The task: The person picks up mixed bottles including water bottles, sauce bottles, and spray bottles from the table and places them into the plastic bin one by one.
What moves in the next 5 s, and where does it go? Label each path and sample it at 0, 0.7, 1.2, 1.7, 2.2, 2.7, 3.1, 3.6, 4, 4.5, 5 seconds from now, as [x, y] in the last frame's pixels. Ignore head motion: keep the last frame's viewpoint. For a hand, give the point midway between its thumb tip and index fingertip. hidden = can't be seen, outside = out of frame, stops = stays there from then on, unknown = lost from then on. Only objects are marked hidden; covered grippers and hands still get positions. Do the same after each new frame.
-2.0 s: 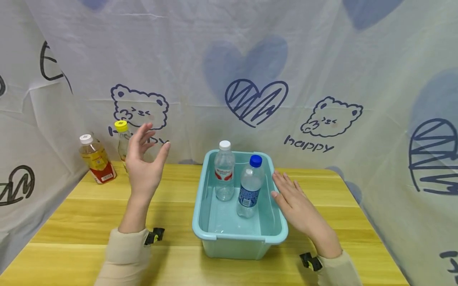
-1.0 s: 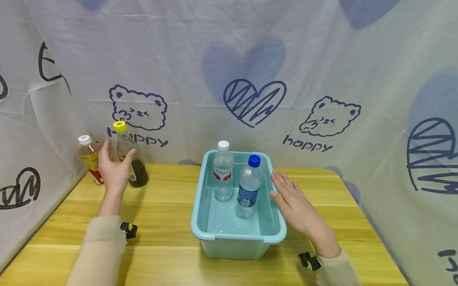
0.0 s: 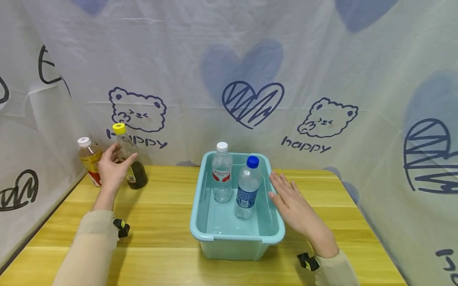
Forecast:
dark sauce bottle with yellow cap: [130, 158] [135, 155] [142, 152] [155, 146] [174, 138] [205, 143] [220, 159] [225, 172] [223, 178] [222, 184] [221, 187]
left hand: [130, 147] [134, 144] [143, 141] [153, 138] [170, 130] [200, 136] [217, 150] [224, 162] [224, 170] [223, 176] [222, 178]

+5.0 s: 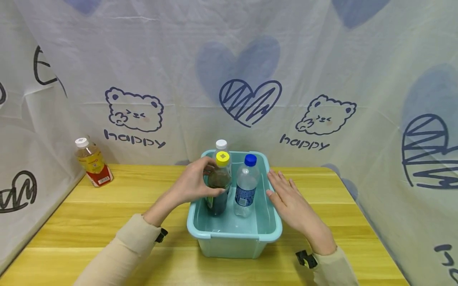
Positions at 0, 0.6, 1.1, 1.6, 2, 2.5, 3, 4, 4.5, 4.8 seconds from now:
left hand: [220, 177] [219, 177] [216, 174] [214, 170] [201, 162] [159, 149] [108, 146] [90, 150] stops

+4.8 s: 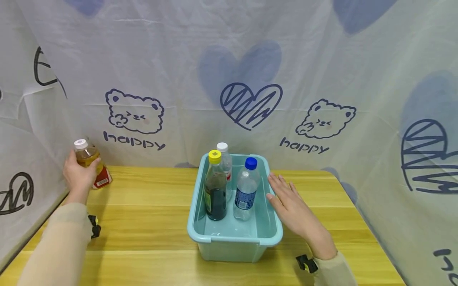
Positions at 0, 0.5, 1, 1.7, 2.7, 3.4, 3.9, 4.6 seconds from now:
tea bottle with yellow and red label: [92, 164] [92, 165] [91, 166] [96, 162] [115, 158] [125, 154] [139, 153] [188, 170]
left hand: [92, 153] [90, 155] [89, 154] [93, 152] [109, 146] [118, 141] [131, 143] [181, 158]

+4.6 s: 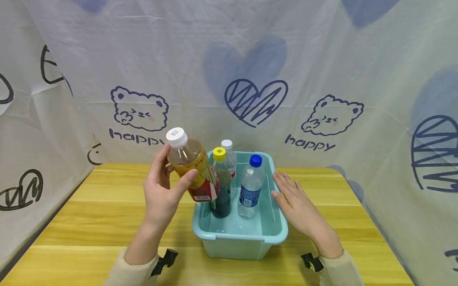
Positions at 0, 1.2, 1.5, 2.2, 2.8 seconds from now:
tea bottle with yellow and red label: [193, 167] [242, 204] [243, 209] [245, 215] [246, 215]
left hand: [185, 156] [239, 190] [240, 194] [245, 205] [245, 205]

